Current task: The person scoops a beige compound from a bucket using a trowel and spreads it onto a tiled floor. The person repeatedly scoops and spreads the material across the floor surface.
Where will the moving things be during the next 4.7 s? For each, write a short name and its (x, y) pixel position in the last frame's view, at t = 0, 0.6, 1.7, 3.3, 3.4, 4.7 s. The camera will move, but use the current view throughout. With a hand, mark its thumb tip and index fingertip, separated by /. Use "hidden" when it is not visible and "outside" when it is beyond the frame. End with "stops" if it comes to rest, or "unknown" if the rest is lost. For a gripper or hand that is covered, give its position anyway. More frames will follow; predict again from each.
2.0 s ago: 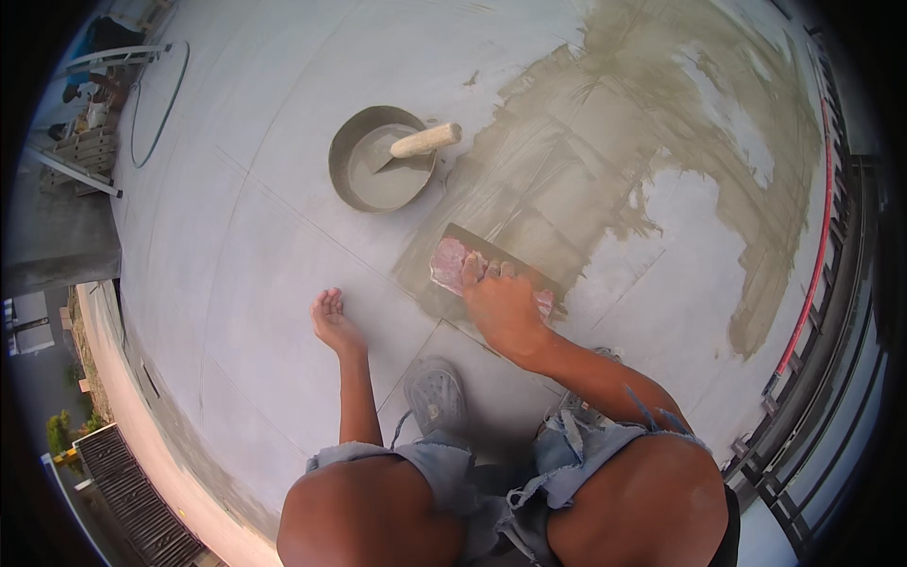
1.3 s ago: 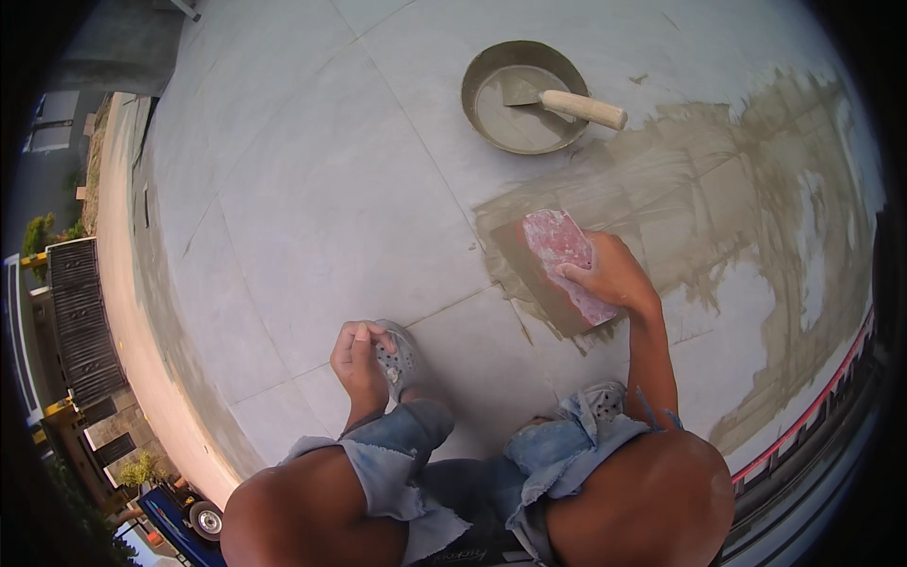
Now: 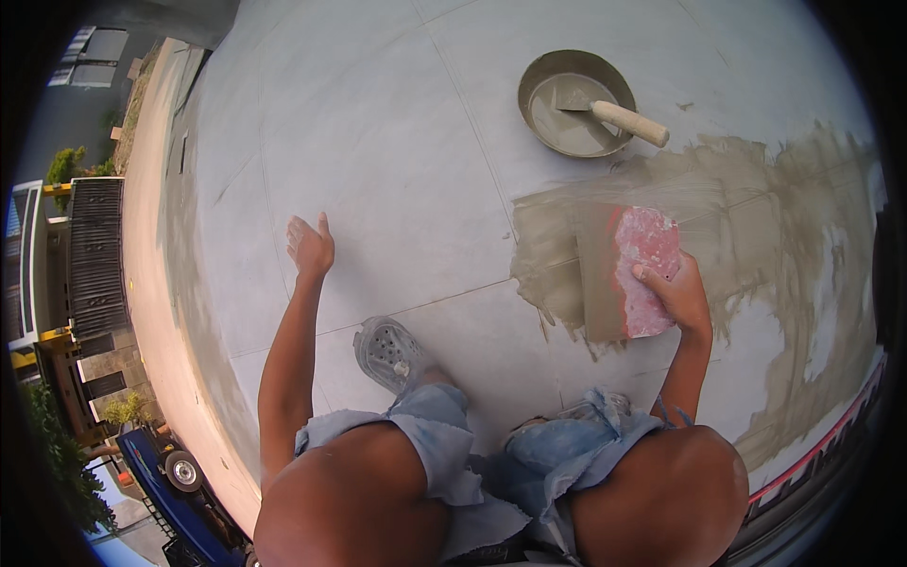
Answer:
round cement-coated bucket: (577, 103) (577, 103) (577, 103) (584, 102) (588, 105) (550, 115)
wooden-handled trowel: (607, 112) (607, 112) (607, 112) (614, 109) (616, 112) (578, 128)
wide red plastic scraper: (628, 272) (653, 288) (692, 313) (608, 428) (607, 437) (665, 403)
left hand: (325, 214)/(294, 212) (349, 202)/(328, 201) (463, 409)/(505, 387) (548, 90)/(541, 102) (547, 91)/(541, 103) (489, 75)/(510, 81)
right hand: (639, 268)/(642, 252) (660, 288)/(665, 273) (712, 311)/(718, 305) (610, 448)/(620, 441) (607, 459)/(618, 452) (668, 427)/(669, 422)

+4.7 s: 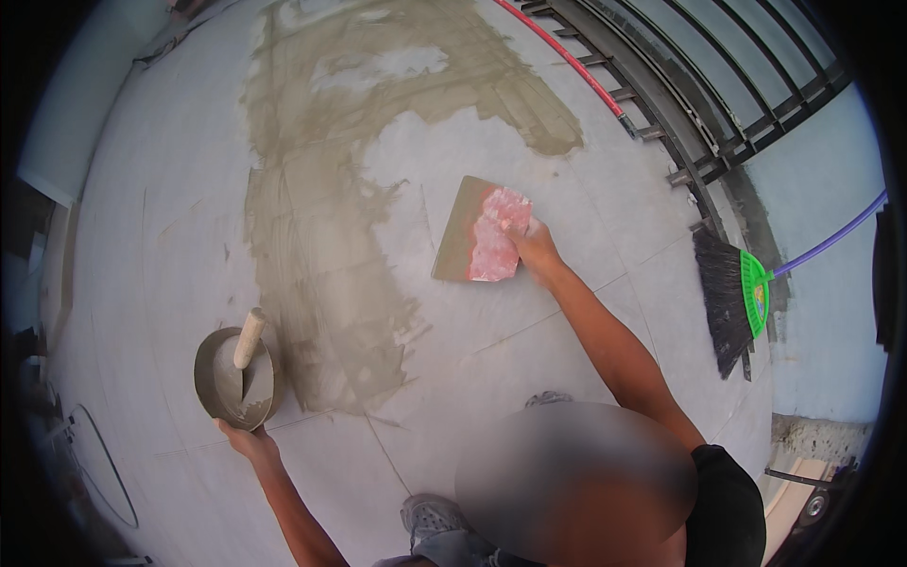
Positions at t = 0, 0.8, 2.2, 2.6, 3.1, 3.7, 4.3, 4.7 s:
round cement-coated bucket: (238, 378) (445, 482) hidden hidden hidden hidden hidden hidden
wooden-handled trowel: (244, 357) (466, 472) hidden hidden hidden hidden hidden hidden
wide red plastic scraper: (482, 232) (476, 229) (525, 150) (582, 123) (587, 152) (500, 139) (515, 64) (522, 96)
left hand: (213, 420)/(222, 403) (389, 499)/(409, 482) unknown
right hand: (501, 221)/(505, 219) (486, 264)/(513, 190) (508, 150)/(508, 141) (584, 126)/(585, 106) (591, 146)/(599, 134) (517, 160)/(505, 138) (529, 67)/(524, 56) (544, 97)/(542, 87)

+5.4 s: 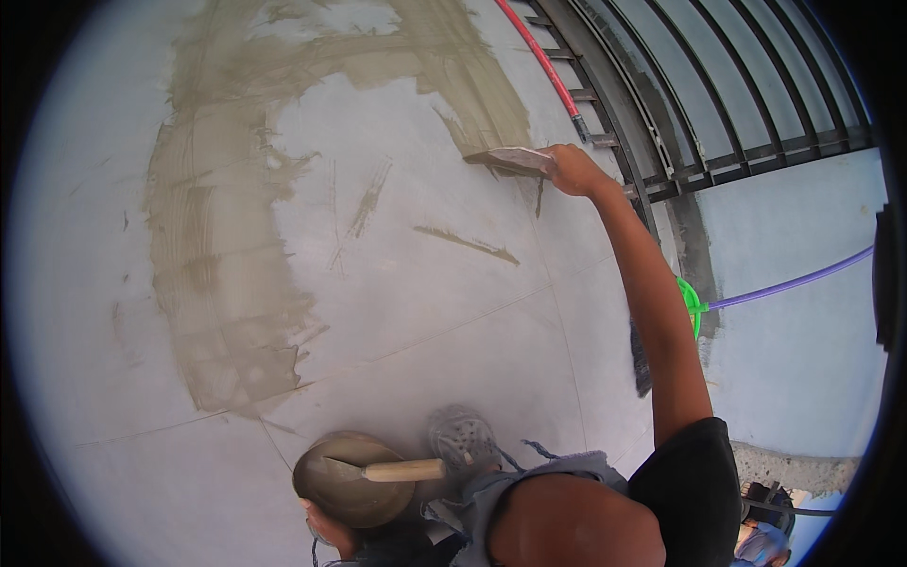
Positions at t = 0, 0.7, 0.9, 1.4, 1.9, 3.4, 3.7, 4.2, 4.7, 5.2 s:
round cement-coated bucket: (354, 481) (356, 475) (357, 475) (351, 474) (360, 471) (342, 458) (342, 460) (342, 460) (303, 447) (271, 415)
wooden-handled trowel: (377, 472) (380, 466) (381, 465) (374, 463) (383, 460) (361, 467) (389, 450) (403, 449) (364, 461) (357, 447)
wide red plastic scraper: (513, 160) (532, 175) (537, 176) (503, 178) (513, 195) (426, 302) stops
left hand: (296, 502)/(317, 485) (300, 497)/(319, 480) (300, 497)/(319, 479) (298, 495)/(316, 477) (306, 493)/(321, 475) (290, 494)/(303, 467) (291, 495)/(305, 468) (293, 494)/(305, 468) (254, 495)/(267, 466) (220, 460)/(227, 430)
right hand: (547, 166)/(533, 155) (551, 188)/(544, 166) (552, 188)/(548, 166) (520, 206)/(521, 183) (526, 225)/(529, 205) (391, 483)/(370, 443) (424, 461)/(390, 430) (437, 459)/(403, 432) (402, 474)/(368, 443) (393, 465)/(365, 431)

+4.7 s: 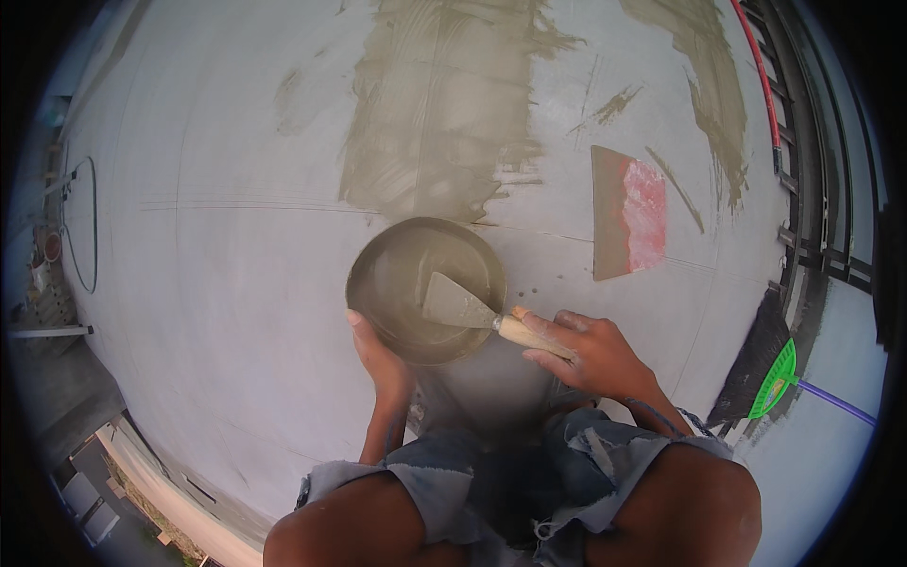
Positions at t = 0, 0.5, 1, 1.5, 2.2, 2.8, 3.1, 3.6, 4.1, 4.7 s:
round cement-coated bucket: (427, 291) (437, 239) (479, 219) (498, 212) (491, 213) (500, 210) (511, 208) (426, 295) (331, 314) (321, 319)
wooden-handled trowel: (506, 326) (515, 308) (543, 297) (554, 295) (548, 294) (556, 288) (563, 286) (504, 323) (380, 321) (356, 317)
left hand: (344, 315)/(369, 295) (339, 256)/(358, 235) (376, 229)/(393, 223) (394, 222)/(406, 218) (399, 227)/(401, 224) (413, 224)/(409, 218) (428, 223)/(416, 217) (333, 325)/(357, 296) (276, 352)/(291, 324) (282, 357)/(293, 334)
right hand: (534, 358)/(524, 309) (530, 345)/(527, 296) (555, 337)/(555, 287) (565, 335)/(570, 288) (562, 334)/(565, 283) (571, 328)/(576, 280) (578, 327)/(583, 276) (515, 360)/(514, 295) (625, 239)/(679, 211) (660, 226)/(667, 211)

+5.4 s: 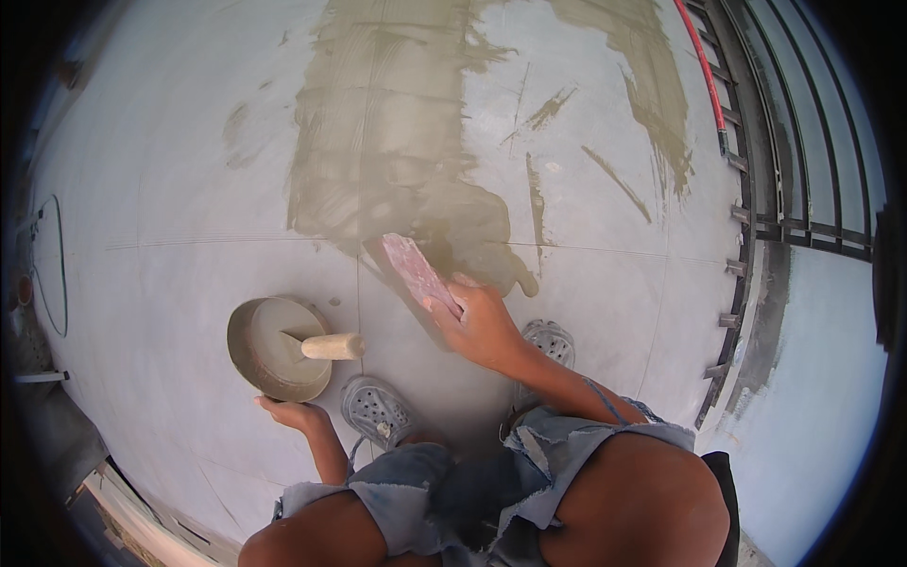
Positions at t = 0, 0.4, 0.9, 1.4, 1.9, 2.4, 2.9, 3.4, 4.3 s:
wide red plastic scraper: (415, 288) (507, 261) (453, 289) (551, 250) (524, 283) (519, 332) (528, 347) (533, 315) (536, 233)
left hand: (253, 397)/(265, 379) (300, 425)/(311, 420) (407, 405)/(404, 405) (407, 382)/(405, 385) (411, 408)/(407, 413) (400, 397)/(400, 404) (400, 396)/(399, 404) (399, 396)/(398, 402) (392, 397)/(393, 402)
right hand: (433, 304)/(439, 295) (526, 274)/(525, 272) (468, 310)/(473, 307) (562, 266)/(557, 270) (545, 295)/(542, 294) (552, 349)/(540, 332) (556, 384)/(531, 359) (561, 352)/(537, 327) (577, 225)/(548, 223)

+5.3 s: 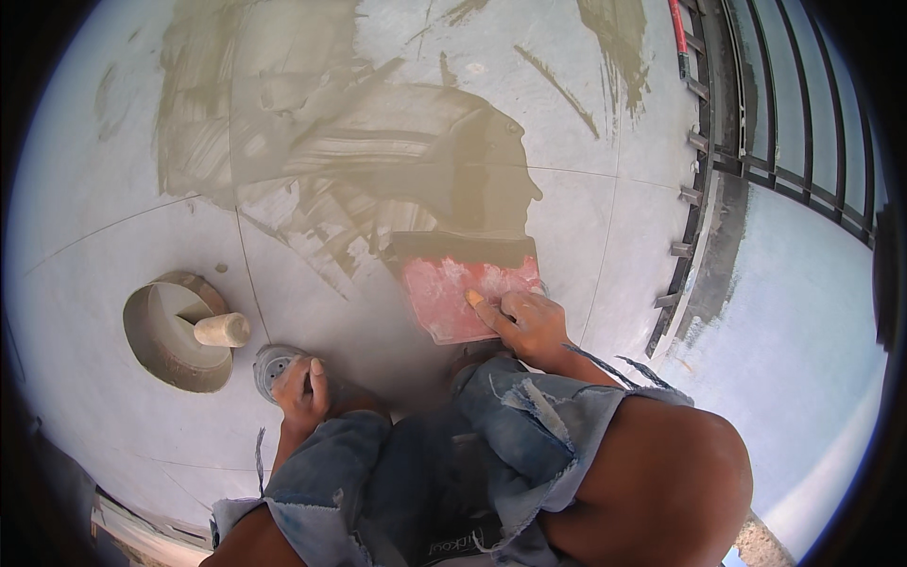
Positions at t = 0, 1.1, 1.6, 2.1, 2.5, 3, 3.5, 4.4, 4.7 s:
wide red plastic scraper: (468, 285) (498, 246) (393, 163) (495, 174) (492, 264) (566, 212) (560, 109) (482, 274) (542, 233)
left hand: (314, 361)/(315, 366) (311, 365)/(312, 370) (305, 358)/(309, 363) (303, 360)/(305, 365) (306, 361)/(309, 366) (307, 360)/(309, 368) (297, 357)/(300, 364) stops
right hand: (501, 321)/(471, 294) (538, 278)/(512, 250) (396, 227)/(397, 156) (498, 240)/(510, 189) (516, 306)/(497, 273) (597, 242)/(587, 211) (597, 130)/(578, 108) (508, 309)/(487, 283) (559, 273)/(549, 244)

